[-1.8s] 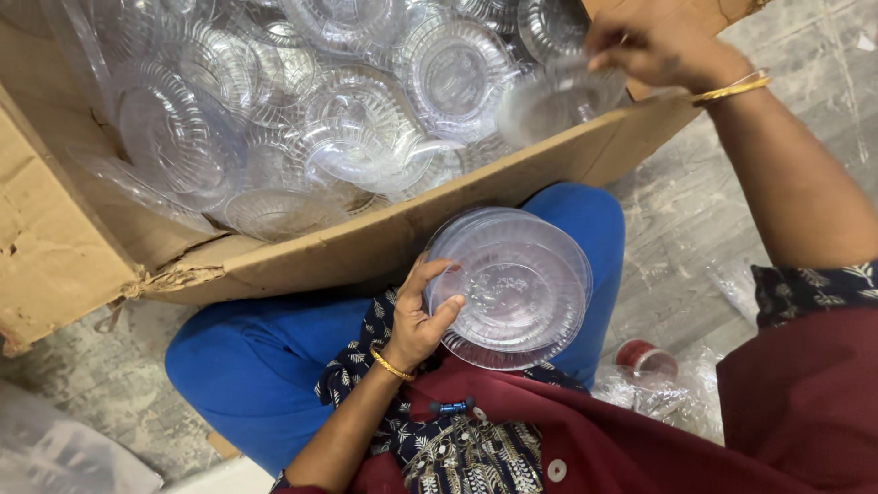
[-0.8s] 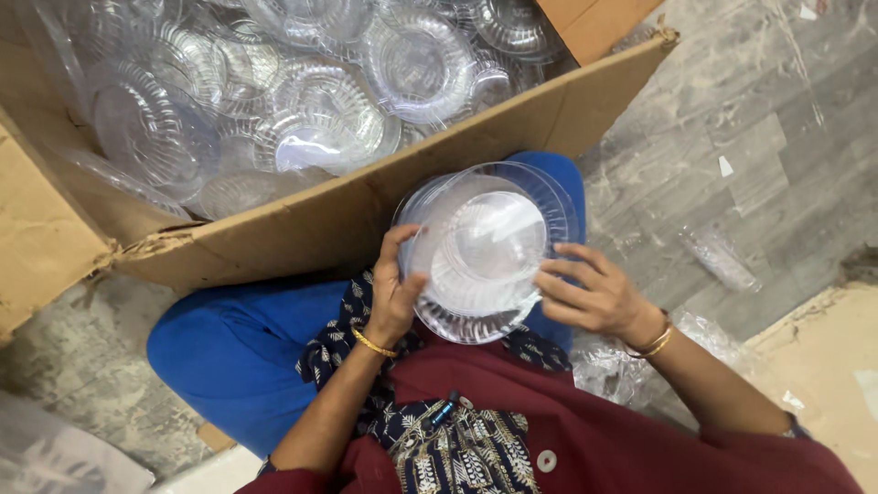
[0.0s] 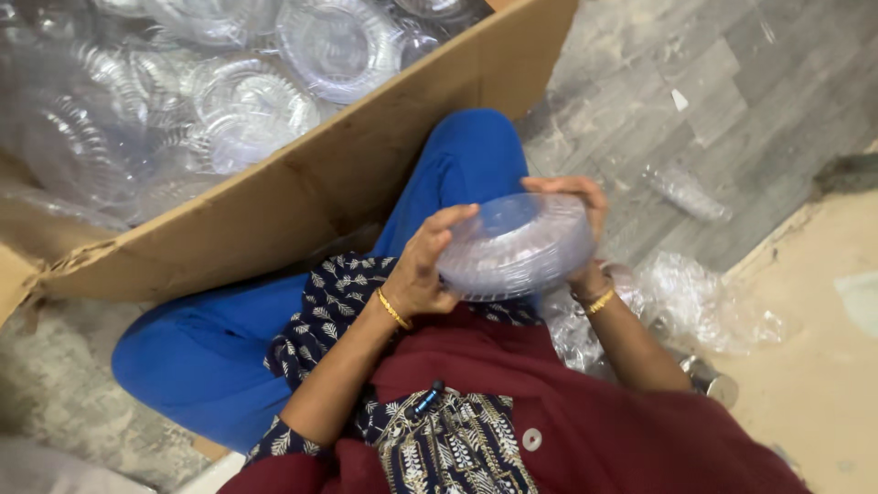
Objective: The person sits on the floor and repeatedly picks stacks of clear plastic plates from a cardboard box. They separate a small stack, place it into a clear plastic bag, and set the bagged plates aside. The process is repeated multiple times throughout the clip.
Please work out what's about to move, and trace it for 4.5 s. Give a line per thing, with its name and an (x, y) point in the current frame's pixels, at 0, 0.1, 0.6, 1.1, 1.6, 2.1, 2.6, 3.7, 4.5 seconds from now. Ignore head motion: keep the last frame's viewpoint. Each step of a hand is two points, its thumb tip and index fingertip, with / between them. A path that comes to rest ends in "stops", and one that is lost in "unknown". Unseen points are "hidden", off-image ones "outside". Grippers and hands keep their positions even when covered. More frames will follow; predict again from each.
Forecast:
stack of clear plastic plates: (514, 247) (507, 254) (284, 359) (147, 408) stops
left hand: (477, 278)/(449, 231) (480, 288)/(447, 232) (311, 363)/(230, 337) (201, 387)/(150, 377) (180, 384)/(130, 376) (108, 462)/outside outside (75, 486)/outside outside
right hand: (530, 235)/(553, 185) (519, 229)/(540, 193) (349, 329)/(340, 255) (205, 334)/(205, 285) (232, 314)/(233, 258) (282, 248)/(272, 221) (267, 244)/(254, 227) (57, 467)/(58, 459) (119, 489)/(111, 491)

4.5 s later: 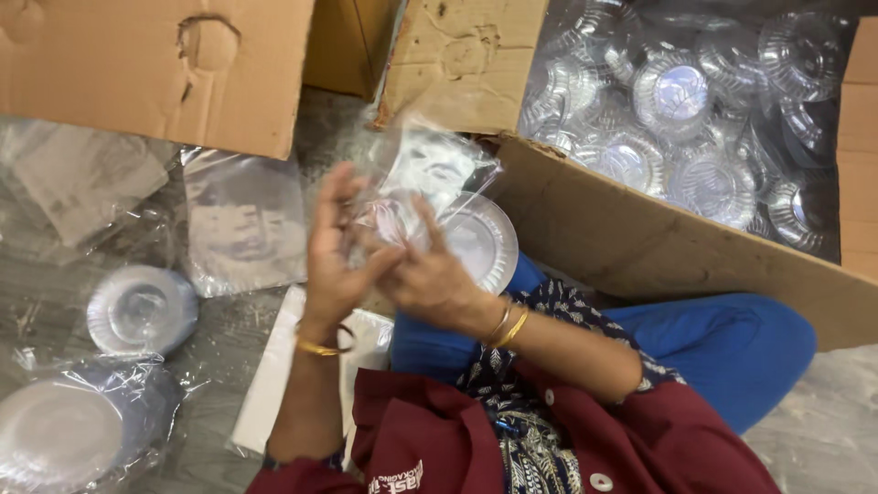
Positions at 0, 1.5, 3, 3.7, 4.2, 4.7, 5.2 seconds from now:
clear plastic bag: (418, 178) (512, 189) (641, 306) (668, 414) (491, 347) (467, 331) (471, 332)
left hand: (342, 217)/(330, 187) (507, 168)/(484, 126) (585, 311)/(589, 300) (442, 431)/(425, 406) (417, 324)/(413, 317) (416, 272)/(383, 257) (436, 276)/(416, 247)
right hand: (386, 268)/(384, 264) (574, 171)/(572, 165) (684, 258)/(663, 286) (839, 463)/(829, 441) (538, 311)/(544, 309) (521, 277)/(523, 282) (516, 266)/(516, 269)

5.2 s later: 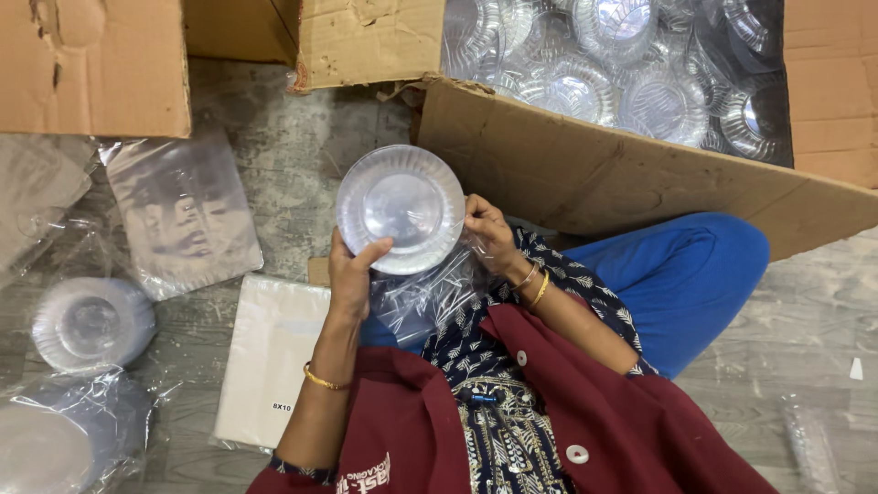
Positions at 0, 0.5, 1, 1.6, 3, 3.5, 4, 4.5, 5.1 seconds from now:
stack of clear plastic plates: (401, 209) (407, 279) (418, 270) (419, 250) (296, 234) (238, 186) (387, 216) (401, 275) (409, 289)
clear plastic bag: (428, 291) (445, 334) (443, 338) (442, 325) (437, 283) (456, 236) (459, 244) (453, 224) (443, 242)
left hand: (387, 240)/(365, 215) (368, 300)/(366, 224) (381, 296)/(377, 220) (390, 259)/(335, 187) (286, 271)/(289, 222) (264, 257)/(191, 205) (367, 261)/(302, 218) (382, 313)/(339, 278) (381, 334)/(374, 266)
right hand: (469, 219)/(470, 222) (476, 265)/(478, 255) (459, 309)/(459, 219) (449, 247)/(463, 182) (495, 297)/(480, 279) (490, 276)/(495, 256) (477, 266)/(497, 247) (462, 318)/(468, 230) (445, 329)/(441, 263)

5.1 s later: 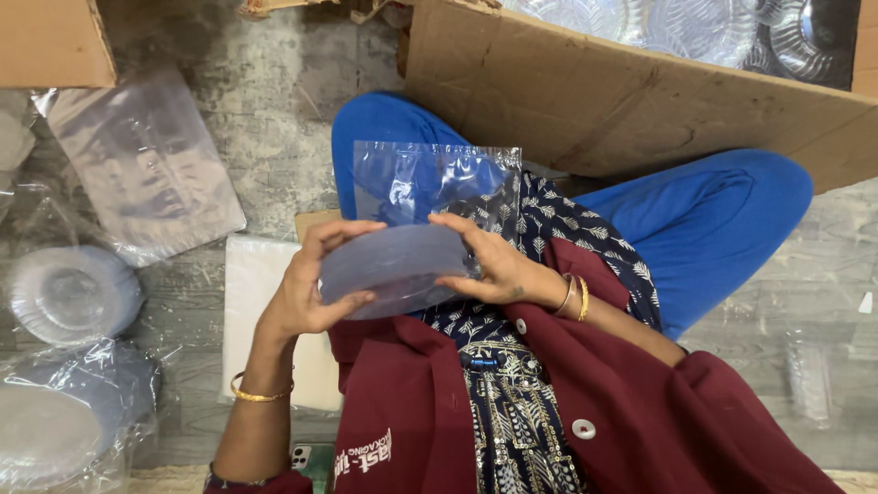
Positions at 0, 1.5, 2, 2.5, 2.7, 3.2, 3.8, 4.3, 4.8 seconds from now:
stack of clear plastic plates: (398, 270) (395, 296) (393, 300) (403, 299) (405, 304) (417, 287) (469, 259) (475, 204) (461, 219)
clear plastic bag: (439, 192) (443, 235) (442, 239) (448, 241) (444, 242) (450, 225) (447, 262) (451, 256) (461, 234)
left hand: (376, 297)/(361, 226) (378, 304)/(380, 248) (377, 305)/(379, 250) (401, 301)/(419, 253) (407, 302)/(419, 256) (417, 255)/(386, 177) (411, 235)/(400, 190) (447, 282)/(388, 203) (422, 239)/(399, 161)
right hand: (445, 286)/(437, 216) (468, 309)/(461, 300) (470, 300)/(462, 297) (454, 261)/(443, 255) (451, 268)/(438, 230) (455, 281)/(448, 226) (498, 250)/(484, 186) (508, 206)/(503, 150) (494, 239)/(498, 138)

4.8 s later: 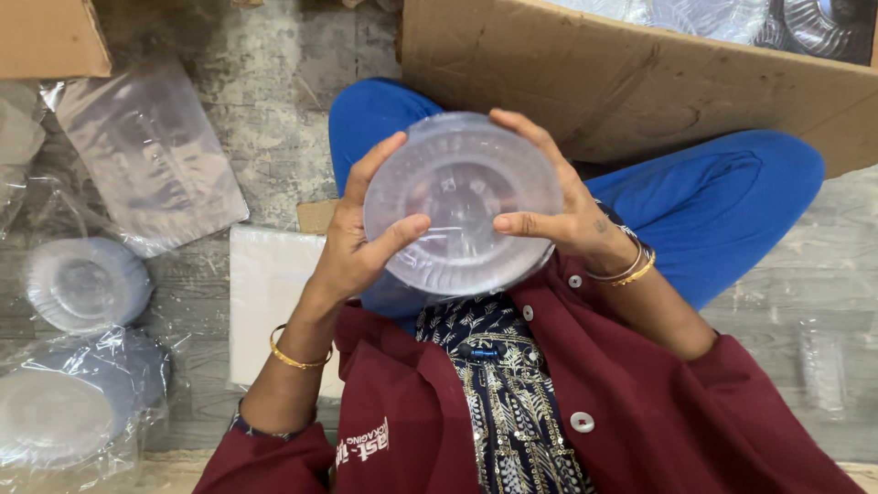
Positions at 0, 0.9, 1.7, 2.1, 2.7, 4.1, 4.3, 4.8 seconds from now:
stack of clear plastic plates: (462, 204) (429, 271) (418, 278) (429, 267) (494, 205) (432, 208) (408, 208) (39, 281)
clear plastic bag: (462, 220) (429, 274) (427, 274) (442, 253) (509, 189) (440, 153) (411, 163) (32, 258)
left hand: (423, 225)/(398, 145) (403, 256)/(412, 199) (387, 267)/(396, 217) (423, 306)/(442, 281) (395, 241)/(402, 234) (418, 253)/(355, 178) (384, 229)/(341, 181) (10, 270)/outside
right hand: (496, 225)/(500, 120) (457, 257)/(436, 212) (493, 263)/(491, 262) (469, 282)/(455, 276) (565, 189)/(613, 212) (475, 197)/(456, 145) (436, 202)/(414, 135) (479, 169)/(464, 144)

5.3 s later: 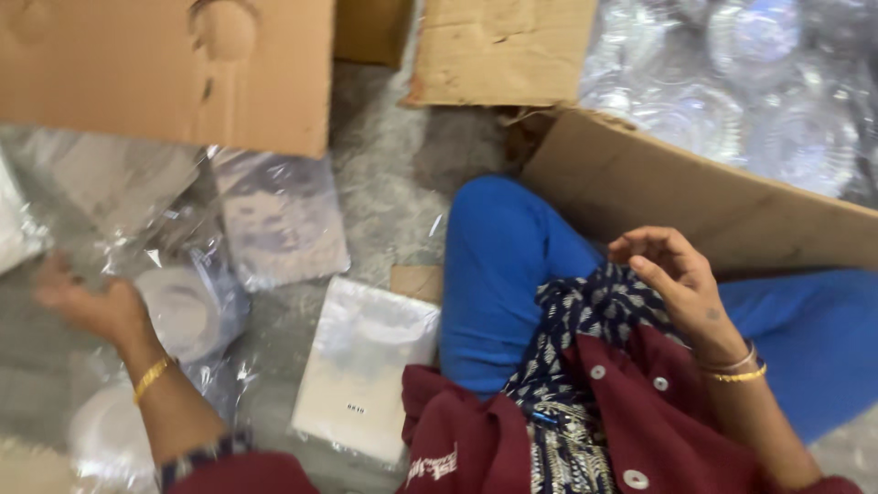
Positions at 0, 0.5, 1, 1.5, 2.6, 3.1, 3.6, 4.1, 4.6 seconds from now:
stack of clear plastic plates: hidden hidden (665, 167) (712, 63) (794, 46) outside outside outside outside
clear plastic plate: hidden hidden (551, 23) outside hidden hidden hidden hidden hidden
clear plastic plate: hidden hidden hidden hidden hidden (754, 102) (830, 36) hidden hidden
clear plastic plate: hidden hidden hidden hidden hidden hidden hidden (726, 43) outside
left hand: (115, 279)/(75, 250) (585, 78)/(614, 69) (543, 88)/(558, 82) (554, 83)/(566, 68) outside (752, 168)/(737, 150) (834, 17)/outside (762, 40)/(743, 2) outside
right hand: (637, 259)/(632, 237) (786, 114)/(789, 97) (629, 169)/(637, 142) (709, 129)/(706, 109) (864, 39)/(862, 10) outside outside outside outside

